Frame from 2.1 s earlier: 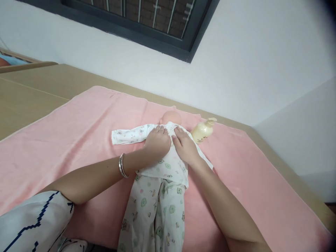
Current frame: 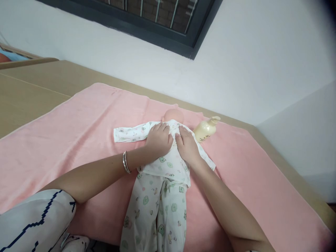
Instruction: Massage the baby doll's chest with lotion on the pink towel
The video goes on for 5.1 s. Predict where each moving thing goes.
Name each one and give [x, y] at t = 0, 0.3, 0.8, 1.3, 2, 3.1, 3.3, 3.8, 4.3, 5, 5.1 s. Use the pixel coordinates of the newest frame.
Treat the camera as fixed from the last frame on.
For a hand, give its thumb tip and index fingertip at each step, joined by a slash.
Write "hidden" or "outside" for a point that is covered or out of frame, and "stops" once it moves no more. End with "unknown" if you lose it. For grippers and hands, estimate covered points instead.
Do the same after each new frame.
right hand: [177, 133]/[177, 125] [176, 133]/[177, 125] [176, 133]/[177, 125] [176, 134]/[177, 125] [175, 136]/[176, 128] [175, 132]/[178, 125] [176, 133]/[178, 125] [173, 142]/[173, 131] [174, 138]/[175, 131] [174, 138]/[175, 132] [174, 135]/[176, 128]

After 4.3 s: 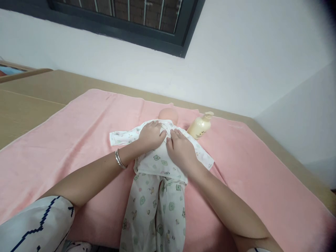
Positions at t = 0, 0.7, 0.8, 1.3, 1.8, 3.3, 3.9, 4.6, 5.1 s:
left hand: [163, 129]/[162, 128] [163, 129]/[161, 129] [163, 129]/[162, 129] [161, 128]/[162, 122] [161, 129]/[162, 123] [186, 112]/[191, 116] [158, 102]/[182, 110] unknown
right hand: [169, 137]/[170, 130] [168, 137]/[170, 130] [169, 134]/[171, 127] [169, 135]/[167, 126] [169, 135]/[168, 125] [202, 122]/[205, 111] [146, 195]/[162, 141] [145, 234]/[158, 175] [142, 209]/[142, 158]

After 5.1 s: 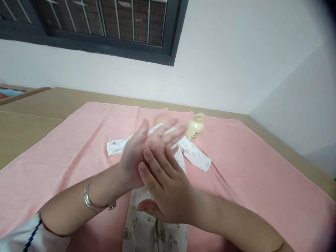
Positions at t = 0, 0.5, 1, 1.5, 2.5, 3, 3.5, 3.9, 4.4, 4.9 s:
baby doll in white patterned pajamas: [159, 175] [160, 169] [161, 169] [162, 169] [162, 169] [161, 169] [161, 168] [162, 169] [160, 170] [159, 170]
left hand: [152, 118]/[178, 119] [158, 128]/[162, 124] [156, 130]/[161, 127] [156, 134]/[158, 127] [156, 136]/[160, 129] [158, 135]/[158, 128] [158, 133]/[158, 133] [159, 138]/[161, 135] [159, 136]/[158, 138] [159, 134]/[158, 128]
right hand: [137, 212]/[134, 163] [157, 144]/[151, 134] [157, 144]/[154, 132] [159, 140]/[161, 128] [161, 138]/[165, 127] [162, 141]/[165, 132] [164, 140]/[162, 132] [165, 134]/[168, 127] [165, 134]/[167, 130] [164, 137]/[165, 133]

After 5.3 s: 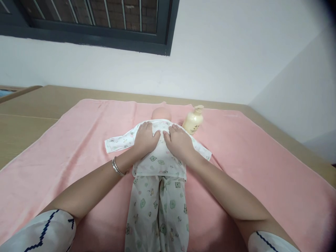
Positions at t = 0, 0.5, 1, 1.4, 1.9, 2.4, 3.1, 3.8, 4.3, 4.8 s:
left hand: [157, 130]/[154, 124] [158, 133]/[157, 135] [157, 130]/[156, 133] [157, 128]/[157, 127] [157, 128]/[156, 122] [156, 129]/[157, 128] [158, 129]/[156, 124] [160, 130]/[157, 122] [159, 130]/[157, 123] [158, 131]/[159, 126]
right hand: [164, 132]/[168, 129] [163, 131]/[170, 127] [161, 135]/[167, 128] [160, 136]/[165, 126] [163, 130]/[165, 122] [160, 142]/[160, 131] [165, 138]/[163, 131] [164, 129]/[164, 130] [164, 129]/[165, 122] [164, 133]/[161, 131]

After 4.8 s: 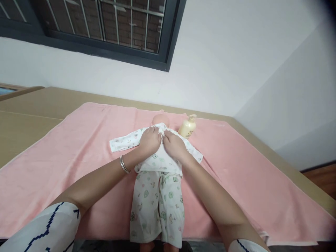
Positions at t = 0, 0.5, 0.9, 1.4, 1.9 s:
right hand: [164, 136]/[161, 134] [163, 139]/[162, 137] [164, 136]/[164, 132] [163, 134]/[164, 127] [162, 136]/[160, 128]

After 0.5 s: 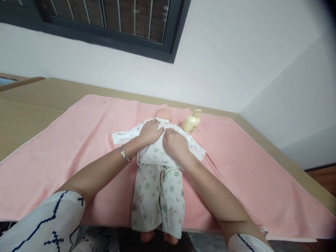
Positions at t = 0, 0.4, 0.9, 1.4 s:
right hand: [166, 134]/[165, 132] [167, 130]/[167, 126] [166, 128]/[168, 121] [165, 130]/[163, 122]

